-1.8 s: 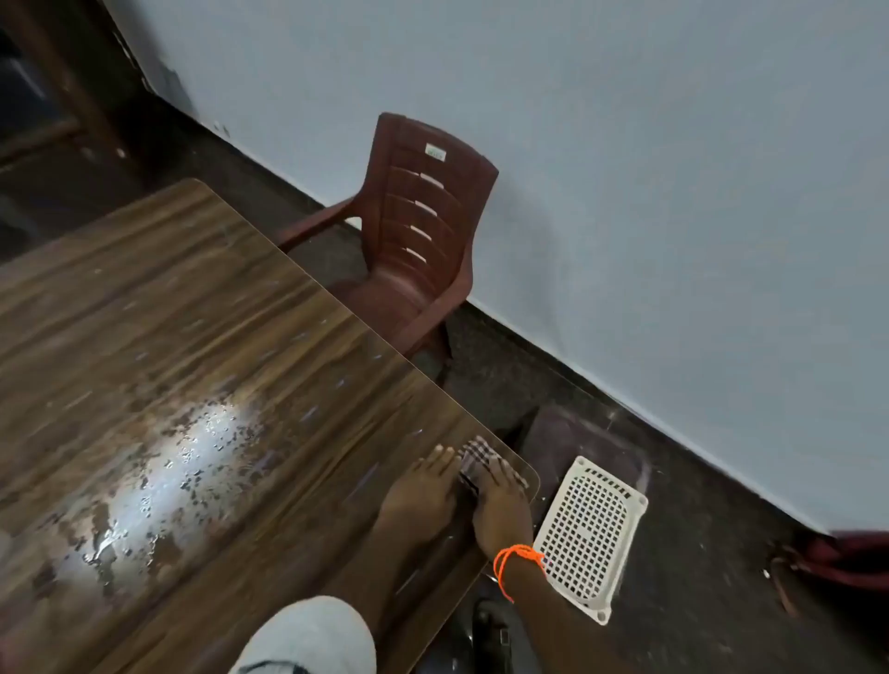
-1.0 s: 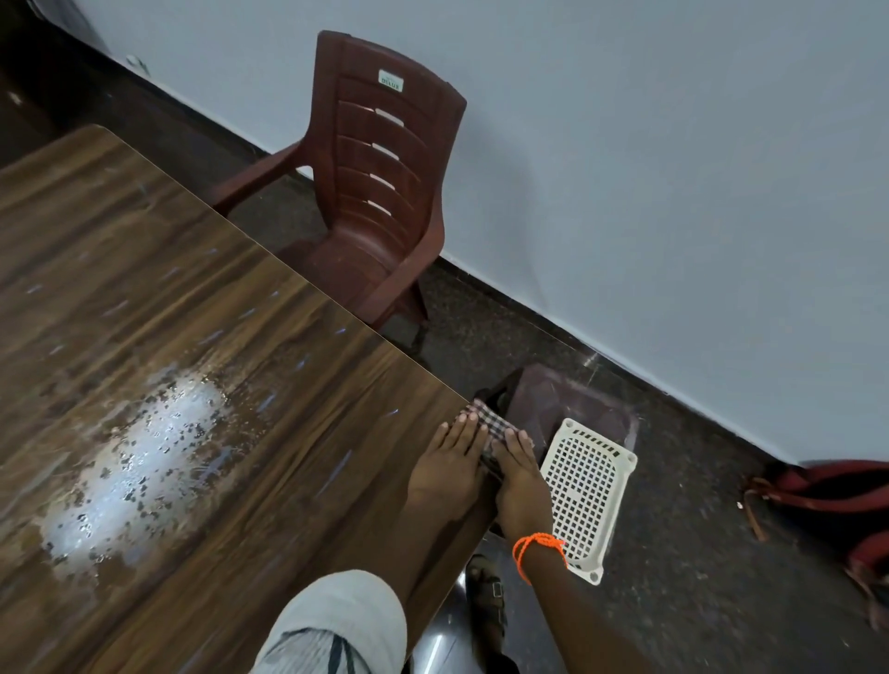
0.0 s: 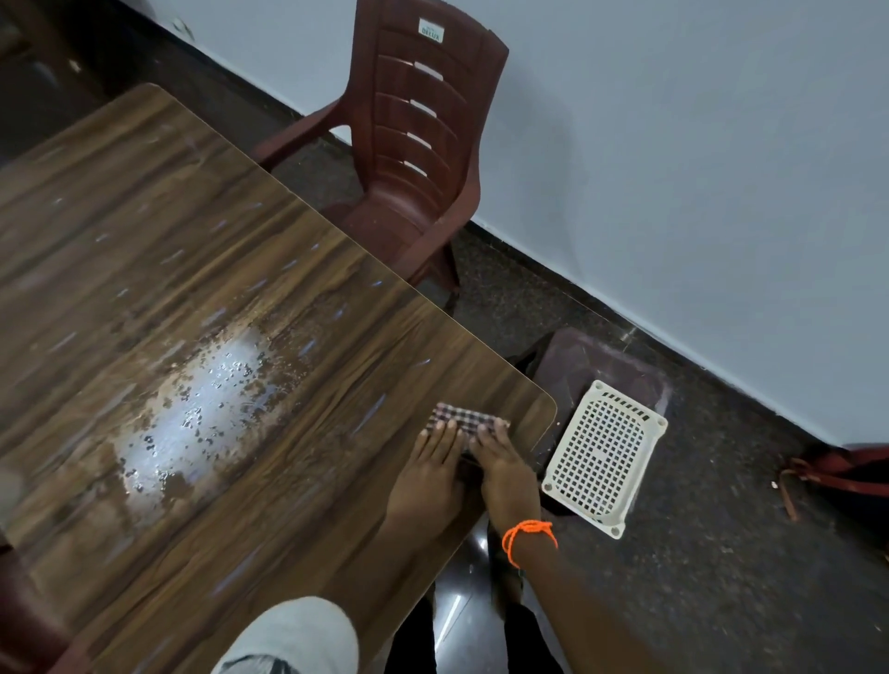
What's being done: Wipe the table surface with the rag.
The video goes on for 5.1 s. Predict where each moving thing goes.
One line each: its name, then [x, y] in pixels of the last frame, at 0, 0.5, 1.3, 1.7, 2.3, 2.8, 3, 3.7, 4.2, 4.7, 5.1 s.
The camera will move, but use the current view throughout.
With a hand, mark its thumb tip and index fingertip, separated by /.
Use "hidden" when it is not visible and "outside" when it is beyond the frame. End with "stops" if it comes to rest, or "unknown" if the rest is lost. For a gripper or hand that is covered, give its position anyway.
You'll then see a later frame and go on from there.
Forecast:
checkered rag: [467, 428] [475, 430] [440, 456] [455, 483] [431, 528] [376, 556] [401, 562] [363, 614] [307, 646] [295, 648] outside
left hand: [461, 474]/[460, 428] [483, 477]/[466, 430] [442, 501]/[432, 454] [459, 543]/[450, 488] [464, 600]/[430, 550] [415, 615]/[374, 569] [439, 622]/[399, 574] outside/[357, 618] outside/[294, 661] outside/[288, 647] outside
right hand: [494, 469]/[473, 440] [501, 463]/[485, 440] [465, 503]/[450, 468] [488, 523]/[472, 491] [466, 576]/[448, 540] [415, 596]/[389, 569] [438, 594]/[418, 566] [399, 654]/[377, 617] outside/[317, 656] [332, 667]/[305, 638] outside

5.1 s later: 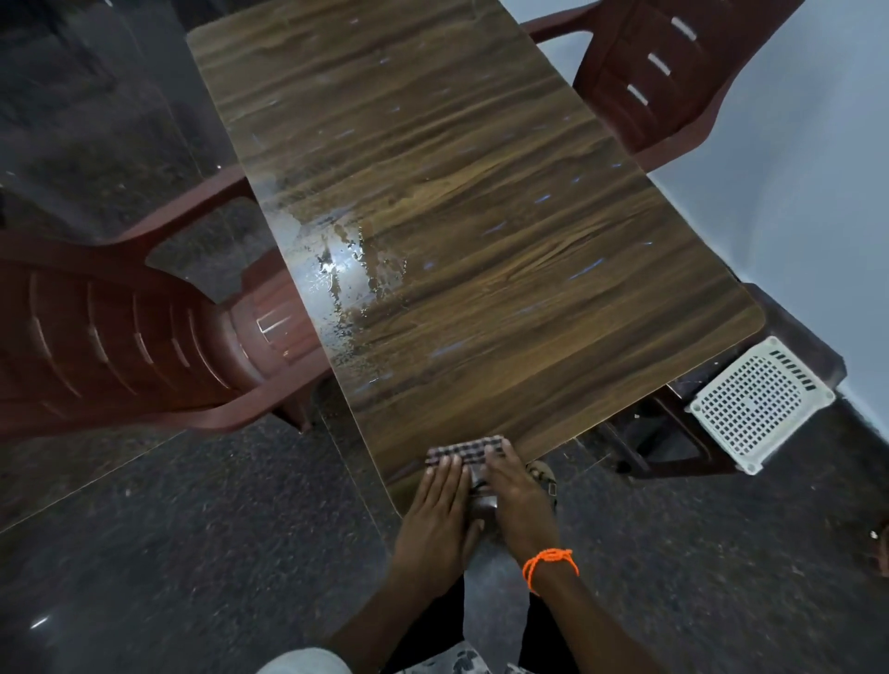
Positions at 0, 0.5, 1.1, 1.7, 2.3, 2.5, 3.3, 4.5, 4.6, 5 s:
checkered rag: [468, 460] [435, 443] [427, 434] [433, 477] [376, 429] [397, 451] [359, 403] [454, 385] [474, 369] [448, 338]
left hand: [478, 518]/[464, 471] [445, 495]/[426, 453] [439, 481]/[415, 438] [451, 539]/[425, 489] [395, 478]/[367, 438] [417, 505]/[390, 465] [376, 441]/[352, 405] [478, 426]/[446, 393] [494, 408]/[464, 375] [467, 374]/[441, 346]
right hand: [497, 495]/[479, 460] [459, 467]/[441, 431] [451, 457]/[437, 437] [472, 502]/[445, 473] [401, 442]/[381, 434] [433, 474]/[408, 460] [387, 423]/[374, 407] [483, 408]/[467, 389] [502, 385]/[488, 372] [481, 352]/[467, 334]

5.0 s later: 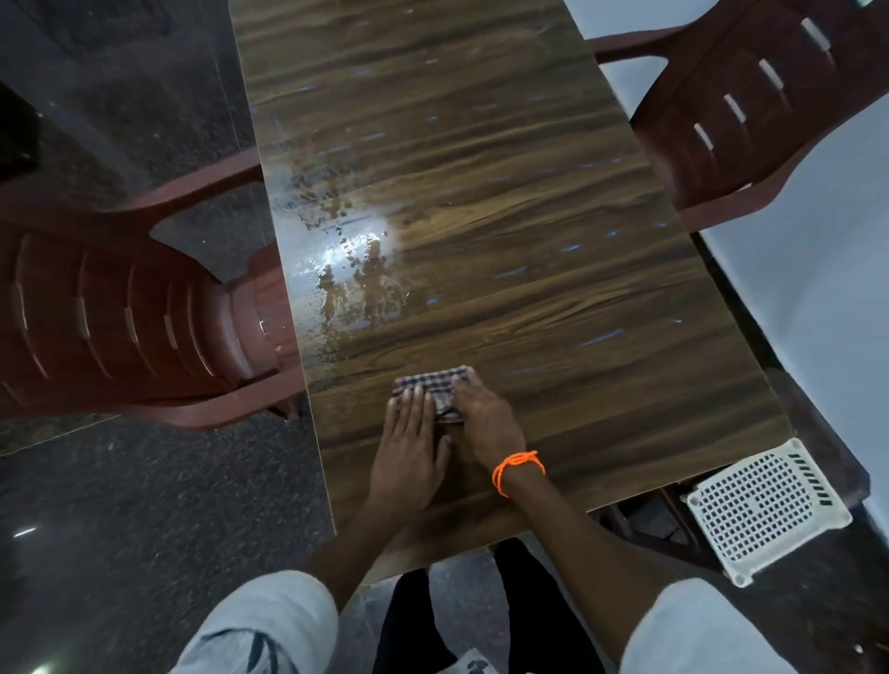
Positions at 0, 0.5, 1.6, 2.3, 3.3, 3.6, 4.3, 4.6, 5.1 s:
checkered rag: [435, 391] [524, 387] [551, 342] [612, 328] [646, 324] [694, 346] [668, 317] [720, 340] [673, 251]
left hand: [446, 436]/[426, 397] [534, 432]/[513, 391] [564, 382]/[539, 343] [620, 371]/[602, 329] [662, 372]/[636, 329] [708, 391]/[684, 346] [679, 360]/[657, 319] [722, 372]/[711, 335] [674, 282]/[660, 248]
right hand: [466, 414]/[456, 389] [557, 413]/[546, 388] [585, 371]/[572, 348] [633, 348]/[626, 328] [682, 350]/[669, 320] [720, 379]/[719, 347] [696, 345]/[693, 316] [735, 380]/[737, 356] [697, 277]/[686, 256]

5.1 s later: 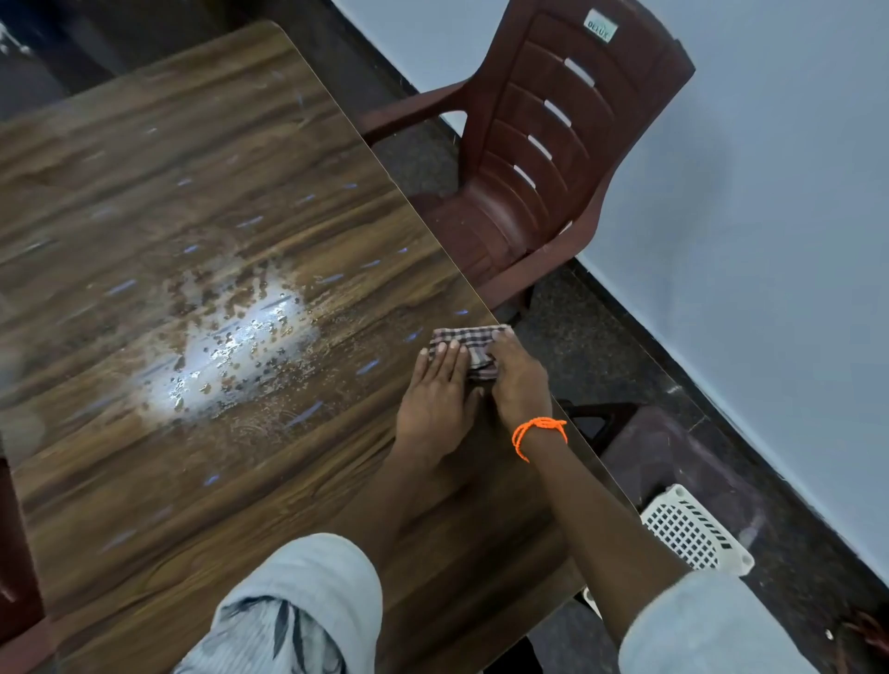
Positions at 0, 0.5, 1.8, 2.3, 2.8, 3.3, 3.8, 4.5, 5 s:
checkered rag: [471, 349] [486, 368] [376, 441] [365, 418] [352, 478] [265, 509] [256, 487] [197, 534] [136, 619]
left hand: [478, 386]/[460, 346] [495, 407]/[474, 363] [394, 489]/[370, 449] [378, 457]/[352, 419] [374, 521]/[341, 484] [280, 556]/[256, 517] [260, 529]/[246, 491] [201, 583]/[190, 542] [160, 672]/[132, 634]
right hand: [503, 371]/[485, 352] [512, 409]/[500, 379] [421, 464]/[398, 439] [404, 446]/[386, 420] [401, 505]/[376, 473] [311, 537]/[290, 506] [307, 509]/[281, 485] [253, 546]/[226, 526] [201, 634]/[161, 615]

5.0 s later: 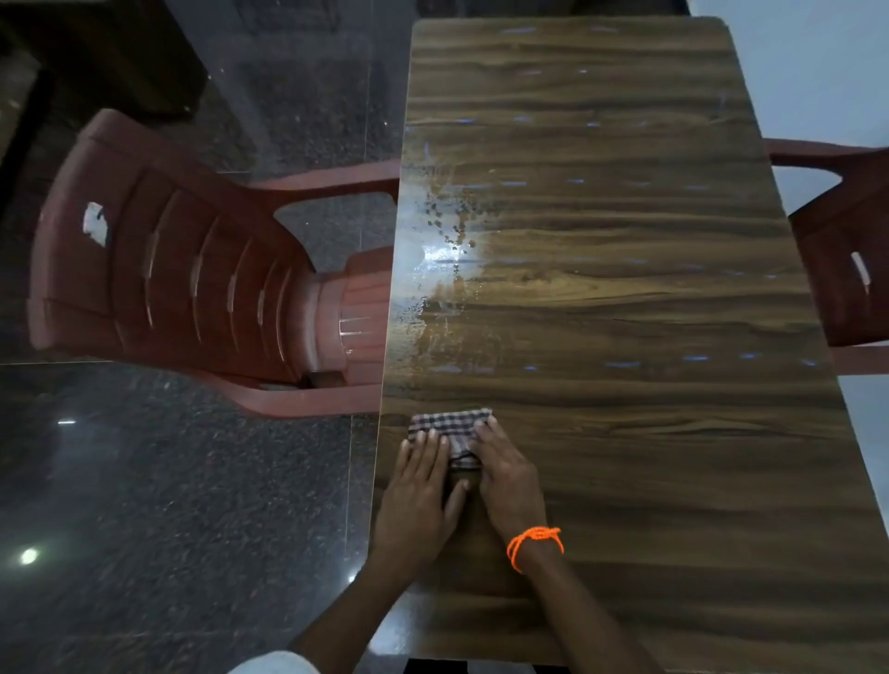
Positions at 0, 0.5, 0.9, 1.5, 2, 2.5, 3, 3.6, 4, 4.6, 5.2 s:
checkered rag: [453, 434] [425, 368] [441, 416] [405, 351] [502, 355] [469, 353] [556, 327] [609, 372] [594, 328] [661, 367] [615, 362]
left hand: [462, 482]/[443, 441] [433, 402]/[416, 369] [450, 462]/[433, 423] [409, 391]/[392, 358] [503, 387]/[490, 352] [469, 395]/[457, 360] [549, 355]/[543, 322] [599, 376]/[590, 377] [586, 334]/[572, 336] [648, 393]/[643, 358] [580, 381]/[611, 351]
right hand: [490, 476]/[472, 443] [456, 393]/[445, 370] [481, 447]/[463, 421] [437, 373]/[423, 347] [532, 389]/[522, 363] [501, 385]/[492, 356] [577, 362]/[571, 340] [618, 422]/[615, 391] [608, 368]/[598, 340] [682, 401]/[670, 387] [610, 403]/[617, 381]

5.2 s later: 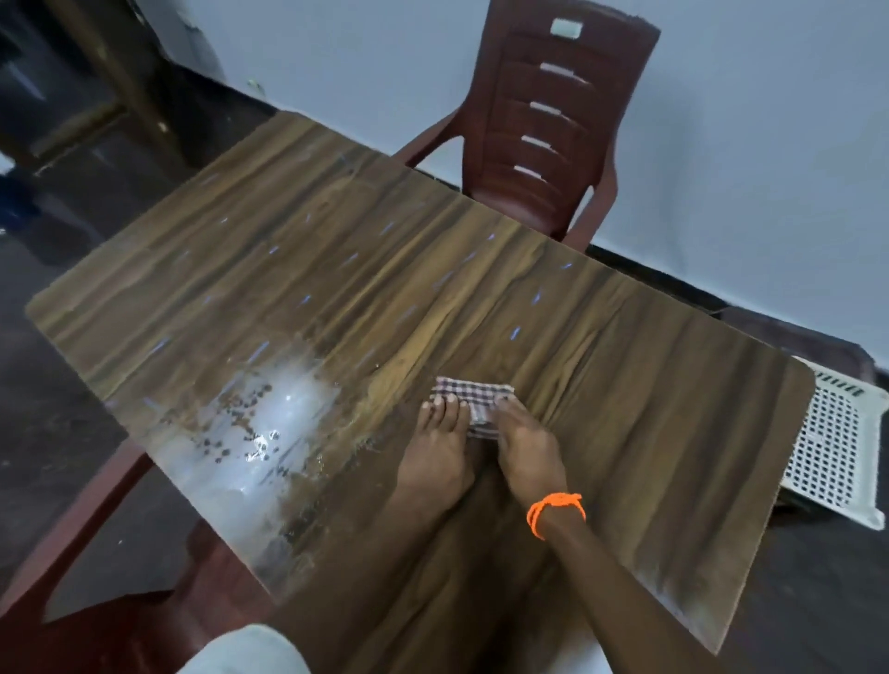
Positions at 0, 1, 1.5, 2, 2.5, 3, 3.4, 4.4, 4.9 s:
checkered rag: [472, 403] [504, 363] [494, 305] [551, 302] [528, 308] [543, 256] [541, 277] [492, 267] [472, 243]
left hand: [468, 446]/[462, 398] [498, 388]/[495, 352] [488, 325]/[486, 312] [551, 326]/[539, 297] [534, 333]/[511, 311] [540, 278]/[530, 265] [534, 295]/[527, 281] [487, 295]/[479, 265] [471, 264]/[462, 241]
right hand: [503, 435]/[489, 414] [544, 400]/[525, 374] [526, 325]/[512, 315] [580, 336]/[566, 316] [545, 331]/[542, 323] [570, 277]/[559, 271] [567, 303]/[555, 289] [517, 288]/[507, 275] [500, 267]/[490, 264]

